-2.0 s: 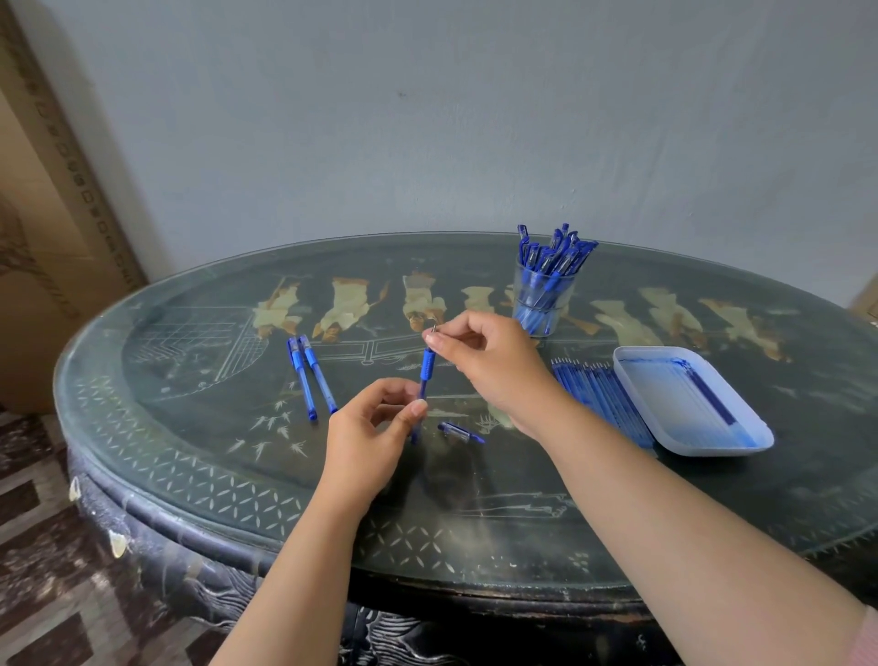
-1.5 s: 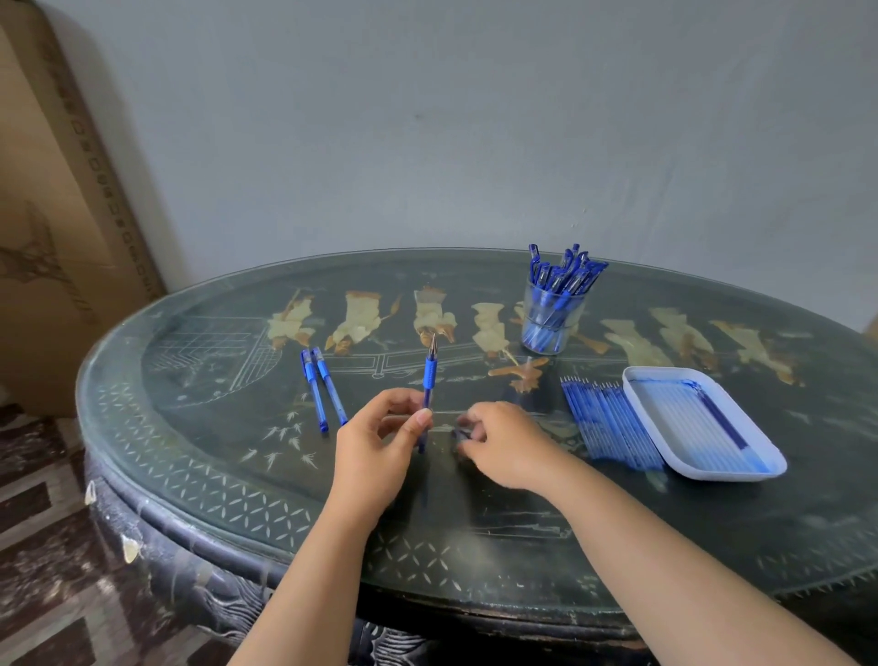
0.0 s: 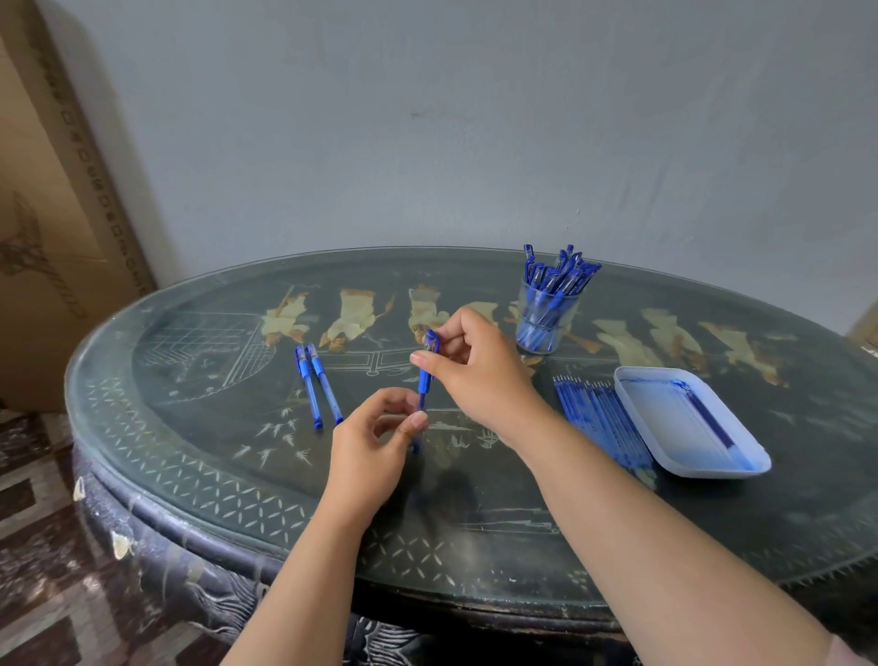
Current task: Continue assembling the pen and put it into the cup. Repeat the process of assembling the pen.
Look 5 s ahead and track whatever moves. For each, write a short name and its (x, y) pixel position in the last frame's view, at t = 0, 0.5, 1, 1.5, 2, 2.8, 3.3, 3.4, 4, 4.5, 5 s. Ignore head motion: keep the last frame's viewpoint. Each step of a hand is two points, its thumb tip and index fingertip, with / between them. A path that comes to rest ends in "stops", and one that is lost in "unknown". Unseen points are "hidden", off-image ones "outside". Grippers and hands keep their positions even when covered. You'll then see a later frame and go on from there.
blue pen: (423, 390) (477, 351) (573, 215) (554, 266) hidden hidden hidden hidden hidden hidden hidden
blue pen cap: (432, 342) (497, 301) (597, 177) hidden hidden hidden hidden hidden hidden hidden hidden
blue pen: (324, 382) (324, 382) (324, 382) (324, 382) (324, 382) (317, 381) (315, 390) (315, 391) (457, 434) (471, 455) (508, 439)
blue pen cap: (313, 352) (313, 352) (313, 352) (313, 352) (313, 352) (306, 356) (313, 361) (312, 363) (413, 424) (435, 453) (426, 451)
left hand: (421, 420)/(422, 409) (436, 385)/(434, 380) (417, 367)/(422, 362) (420, 366)/(425, 362) (305, 369)/(312, 359) (243, 394)/(252, 382) (246, 396)/(255, 384) (244, 395)/(254, 384) (406, 435)/(414, 415) (443, 466)/(449, 450) (418, 439)/(420, 450)
right hand: (411, 358)/(430, 350) (479, 313)/(489, 298) (580, 185)/(598, 169) (554, 242)/(560, 255) (454, 330)/(447, 328) (332, 403)/(341, 426) (316, 413)/(324, 437) (318, 416)/(324, 443) (511, 450)/(506, 455) (472, 454)/(460, 444) (503, 440)/(491, 433)

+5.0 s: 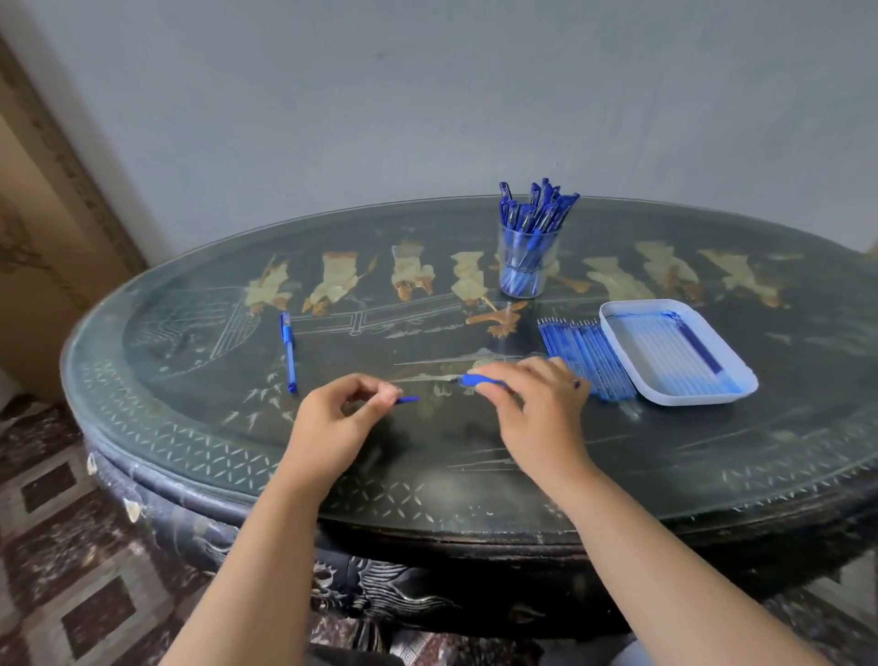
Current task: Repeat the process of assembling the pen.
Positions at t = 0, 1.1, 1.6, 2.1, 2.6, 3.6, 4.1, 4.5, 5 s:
blue pen: (483, 382) (465, 395) (467, 393) (468, 390) (468, 391) (473, 383) (475, 359) (449, 373) (456, 388)
small metal pen tip: (454, 382) (427, 397) (432, 392) (426, 390) (427, 388) (415, 406) (409, 414) stops
pale blue pen refill: hidden hidden hidden hidden hidden hidden hidden (461, 302) (495, 300)
left hand: (394, 389)/(396, 400) (429, 406)/(428, 396) (430, 391)/(425, 395) (432, 401)/(427, 384) (426, 395)/(428, 386) (406, 421)/(415, 414) (408, 401)/(404, 385) (450, 415)/(443, 400) (450, 423)/(447, 404)
right hand: (478, 383)/(468, 378) (455, 398)/(447, 384) (456, 394)/(448, 380) (458, 394)/(449, 380) (456, 393)/(448, 380) (464, 387)/(456, 372) (469, 362)/(465, 350) (454, 346)/(452, 335) (500, 286)/(500, 279)

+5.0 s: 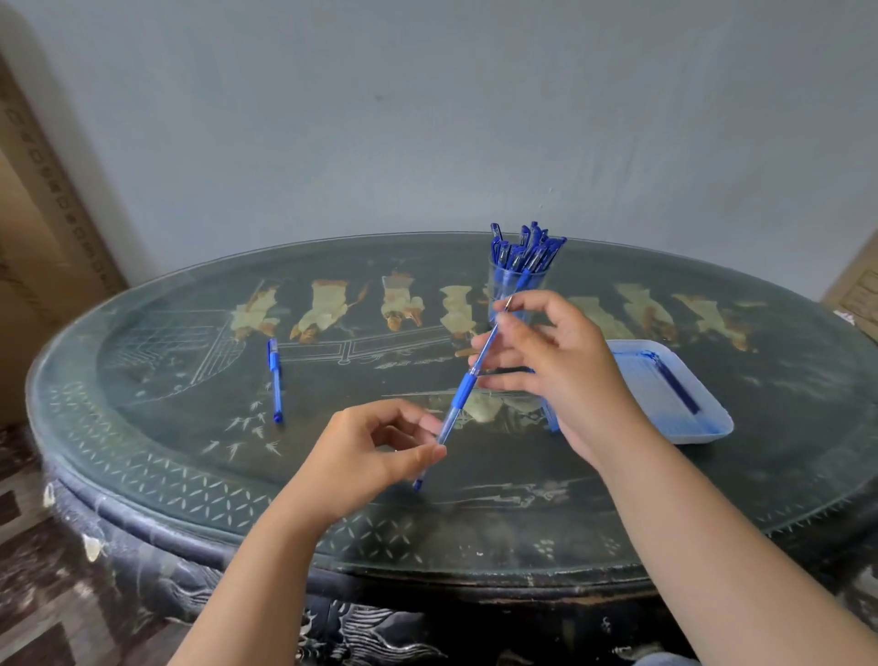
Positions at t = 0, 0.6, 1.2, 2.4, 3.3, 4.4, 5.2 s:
blue pen: (450, 423) (377, 361) (361, 367) (362, 369) (379, 374) (379, 374) (378, 389)
pale blue pen refill: (491, 338) (535, 338) (535, 382) (530, 371) hidden hidden hidden
dark blue pen refill: hidden hidden hidden hidden (668, 373) (552, 307) (421, 266)
left hand: (442, 458)/(440, 439) (385, 396)/(380, 383) (369, 392)/(363, 382) (370, 398)/(365, 388) (388, 406)/(383, 395) (387, 408)/(383, 396) (377, 422)/(378, 406)
right hand: (496, 324)/(496, 317) (536, 314)/(536, 281) (529, 369)/(531, 341) (512, 383)/(512, 369) (703, 407)/(697, 398) (554, 346)/(550, 335) (409, 296)/(409, 287)

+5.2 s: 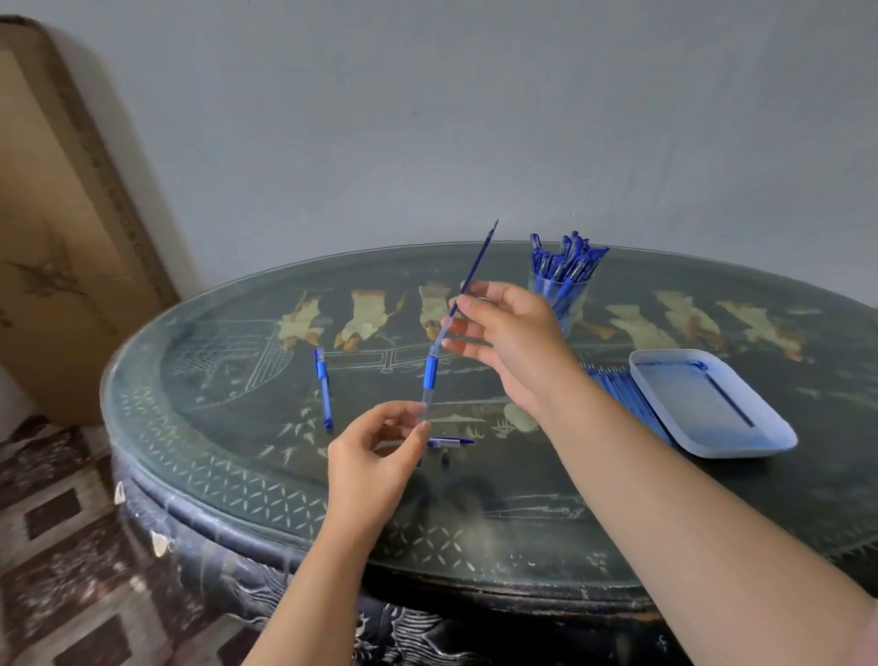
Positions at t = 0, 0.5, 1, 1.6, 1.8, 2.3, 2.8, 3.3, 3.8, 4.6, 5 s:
blue pen cap: (451, 442) (451, 442) (451, 442) (451, 442) (451, 442) (451, 442) (451, 442) (451, 442) (451, 442) (451, 442) (456, 398)
small metal pen tip: (444, 456) (444, 456) (444, 456) (453, 346) (451, 322) (449, 344) (444, 345) (444, 342) (442, 344) (423, 335) (422, 336)
dark blue pen refill: (469, 279) (467, 279) (419, 340) (435, 345) (446, 345) hidden hidden hidden hidden hidden hidden
right hand: (457, 308)/(457, 299) (462, 308)/(461, 298) (438, 404)/(440, 398) (453, 349)/(458, 351) (452, 321)/(457, 324) (447, 348)/(446, 349) (447, 344)/(426, 337) (427, 346)/(442, 346) (440, 347)/(428, 342) (452, 354)/(443, 349) (449, 412)/(445, 398)

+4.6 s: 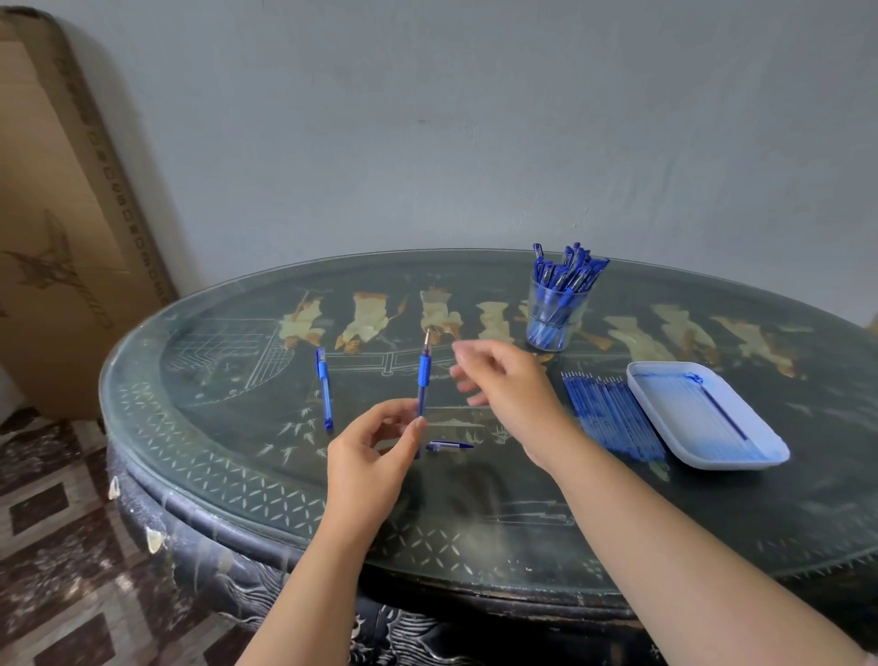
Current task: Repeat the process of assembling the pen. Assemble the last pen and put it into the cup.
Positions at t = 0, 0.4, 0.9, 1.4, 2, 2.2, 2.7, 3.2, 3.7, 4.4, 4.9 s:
blue pen: (421, 390) (421, 390) (432, 383) (430, 395) (450, 379) (508, 312) (583, 227) (565, 270) hidden hidden hidden
blue pen cap: (449, 445) (457, 402) (446, 329) (446, 346) (471, 330) (545, 255) (604, 188) hidden hidden hidden hidden
blue pen: (325, 390) (325, 390) (325, 390) (325, 390) (325, 390) (325, 390) (325, 390) (325, 390) (325, 390) (318, 379) (370, 402)
blue pen cap: (321, 358) (321, 358) (321, 358) (321, 358) (321, 358) (321, 358) (321, 358) (321, 358) (321, 358) (313, 355) (327, 394)
left hand: (419, 428)/(422, 411) (420, 428)/(422, 412) (425, 430)/(428, 413) (419, 437)/(425, 423) (438, 418)/(444, 407) (428, 383)/(432, 375) (417, 369)/(421, 356) (419, 372)/(424, 364) (364, 366)/(368, 354) (238, 394)/(248, 373) (316, 414)/(321, 372)
right hand: (455, 358)/(446, 353) (449, 416)/(446, 402) (426, 351)/(440, 336) (427, 365)/(434, 353) (454, 349)/(459, 323) (524, 278)/(545, 246) (589, 204)/(606, 181) (561, 253)/(565, 259) (530, 273)/(524, 265) (317, 395)/(336, 397) (405, 414)/(399, 415)

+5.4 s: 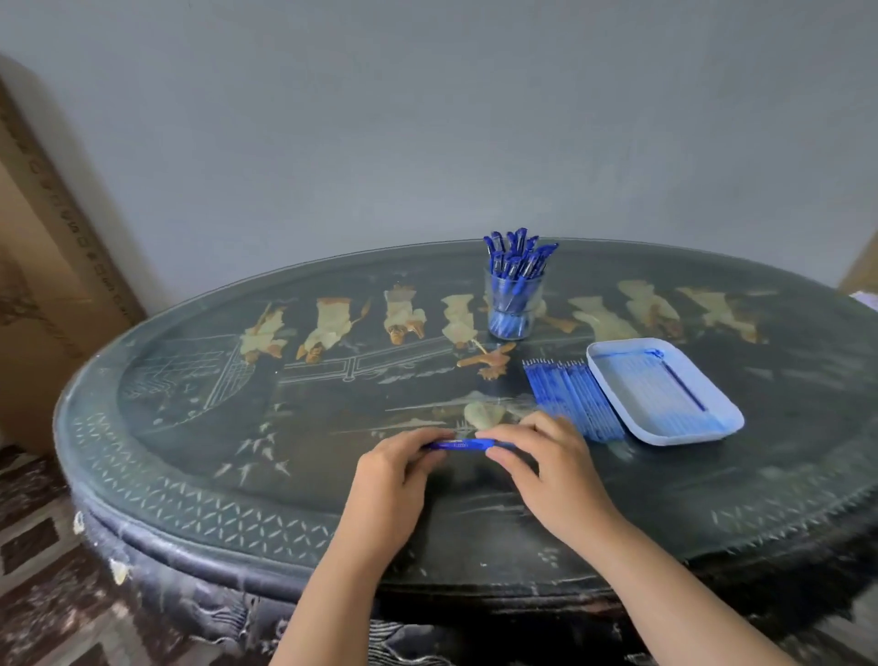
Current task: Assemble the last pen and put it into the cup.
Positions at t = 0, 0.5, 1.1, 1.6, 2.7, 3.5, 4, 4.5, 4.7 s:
blue pen: (473, 445) (485, 450) (507, 424) (499, 438) (497, 431) (496, 431) (498, 427) (499, 423) (502, 416)
blue pen cap: (438, 445) (452, 450) (452, 450) (464, 455) stops
left hand: (435, 460)/(451, 437) (444, 454)/(450, 467) (440, 464)/(445, 446) (462, 460)/(465, 429) (466, 433)/(460, 417) (451, 429)/(451, 430) (427, 464)/(431, 449) (447, 473)/(436, 453) (447, 448)/(436, 435)
right hand: (487, 449)/(476, 435) (497, 455)/(480, 446) (516, 433)/(499, 423) (504, 441)/(486, 431) (503, 435)/(487, 420) (502, 436)/(487, 417) (507, 432)/(491, 417) (505, 427)/(491, 412) (486, 414)/(479, 399)

